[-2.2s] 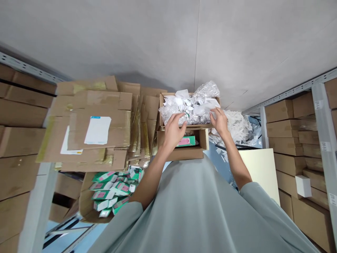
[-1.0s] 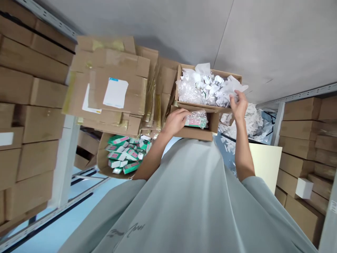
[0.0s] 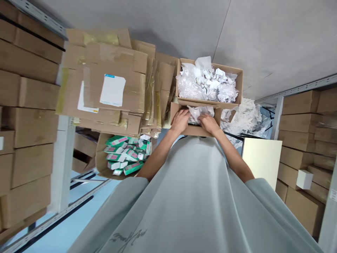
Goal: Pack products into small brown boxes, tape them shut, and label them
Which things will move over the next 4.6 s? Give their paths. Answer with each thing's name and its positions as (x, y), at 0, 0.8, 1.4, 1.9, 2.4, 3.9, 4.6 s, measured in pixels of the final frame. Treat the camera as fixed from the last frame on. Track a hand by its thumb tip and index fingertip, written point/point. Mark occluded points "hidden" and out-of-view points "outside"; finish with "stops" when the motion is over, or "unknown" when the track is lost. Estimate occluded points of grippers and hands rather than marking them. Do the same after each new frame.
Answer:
small brown cardboard box: (196, 121) (196, 122) (196, 123) (229, 148) (267, 187) (278, 197) (288, 202)
white packing paper sheet: (201, 113) (200, 114) (199, 117) (233, 145) (270, 188) (293, 205) (293, 205)
piece of clear bubble wrap: hidden hidden (183, 117) (219, 133) (258, 168) hidden hidden
left hand: (187, 121)/(194, 114) (191, 117)/(196, 115) (175, 119)/(173, 122) (210, 131)/(207, 131) (253, 161)/(250, 160) (260, 182)/(261, 181) (274, 181)/(270, 178)
right hand: (201, 121)/(197, 121) (203, 121)/(201, 118) (219, 124)/(218, 125) (244, 161)/(240, 163) (266, 199)/(258, 197) (260, 198)/(263, 194) (267, 198)/(267, 195)

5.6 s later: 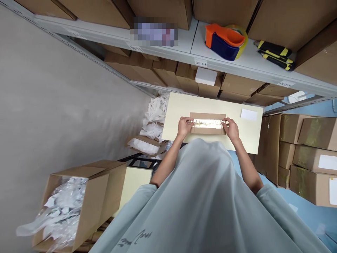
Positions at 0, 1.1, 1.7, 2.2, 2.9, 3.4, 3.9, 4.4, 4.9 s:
orange and blue tape dispenser: (225, 41) hidden (211, 99) (202, 115) (200, 128) (212, 131) (213, 133) (214, 128) (213, 128)
left hand: (193, 123)/(194, 120) (214, 62)/(216, 63) (201, 119)/(202, 119) (195, 128)/(197, 125) (188, 131)/(190, 123) (188, 143)/(193, 139) (189, 146)/(192, 138) (187, 137)/(191, 136) (186, 126)/(185, 127)

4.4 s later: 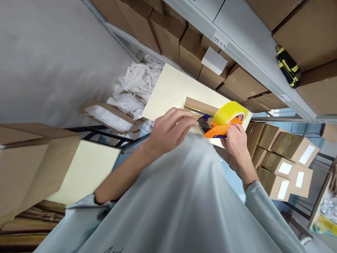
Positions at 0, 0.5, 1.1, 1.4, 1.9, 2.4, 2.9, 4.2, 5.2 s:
orange and blue tape dispenser: (222, 122) (213, 122) (205, 112) (201, 109) (200, 108) (206, 113) (249, 128) (244, 107) (250, 32)
left hand: (191, 124)/(194, 124) (182, 110)/(180, 112) (178, 108)/(178, 109) (179, 106)/(178, 107) (187, 108)/(185, 108) (189, 109)/(185, 110) (190, 108)/(185, 109) (215, 98)/(218, 94) (218, 87)/(222, 77)
right hand: (222, 133)/(218, 132) (214, 129)/(217, 128) (206, 116)/(213, 121) (200, 113)/(209, 119) (198, 113)/(207, 117) (202, 118)/(209, 120) (249, 127)/(250, 129) (240, 106)/(245, 106) (248, 44)/(253, 33)

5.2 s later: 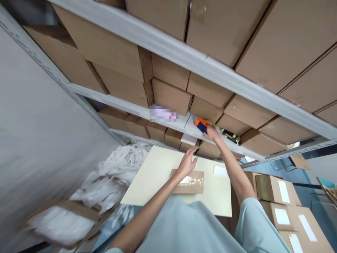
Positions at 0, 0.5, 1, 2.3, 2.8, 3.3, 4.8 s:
small brown cardboard box: (189, 182) (188, 183) (188, 183) (184, 178) (180, 173) stops
orange and blue tape dispenser: (204, 126) (205, 126) (205, 126) (205, 126) (206, 127) (205, 126) (217, 203)
right hand: (205, 131)/(206, 126) (196, 183)/(204, 177) (204, 179)/(203, 177) (193, 192)/(193, 190) (203, 136)/(209, 130) (202, 132)/(207, 127) (217, 217)/(216, 208)

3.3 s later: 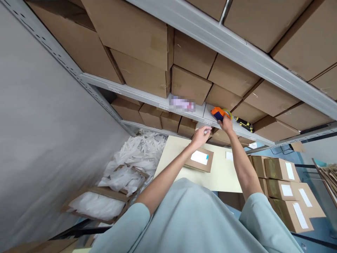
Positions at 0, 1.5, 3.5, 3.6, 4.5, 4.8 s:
small brown cardboard box: (200, 159) (200, 159) (198, 155) (198, 154) (208, 155) (210, 156)
orange and blue tape dispenser: (221, 115) (239, 179) (222, 173) (222, 174) (229, 163) (222, 159)
left hand: (208, 132)/(212, 130) (245, 180)/(241, 180) unknown
right hand: (220, 120)/(223, 115) (241, 190)/(238, 183) (221, 181)/(222, 179) (221, 181)/(222, 179) (230, 169)/(230, 167) (225, 164)/(224, 162)

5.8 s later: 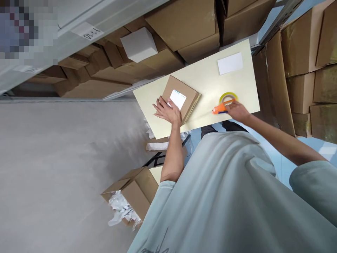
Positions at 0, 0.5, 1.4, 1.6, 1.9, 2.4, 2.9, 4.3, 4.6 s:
small brown cardboard box: (179, 100) (181, 100) (178, 115) (178, 115) (176, 114) (167, 112) (140, 135) (168, 114) (169, 116)
orange and blue tape dispenser: (225, 105) (211, 83) (216, 115) (223, 92) (211, 93) (207, 89) outside outside outside
left hand: (168, 99)/(162, 95) (170, 99)/(163, 94) (199, 109)/(194, 104) (199, 110)/(194, 103) (199, 115)/(197, 107) (193, 122)/(195, 115) (79, 25)/outside (193, 118)/(189, 107) (170, 93)/(164, 88)
right hand: (228, 109)/(225, 106) (215, 88)/(213, 87) (222, 116)/(217, 113) (228, 98)/(224, 96) (214, 98)/(210, 95) (200, 98)/(203, 94) outside (188, 109)/(186, 109) (200, 111)/(197, 115)

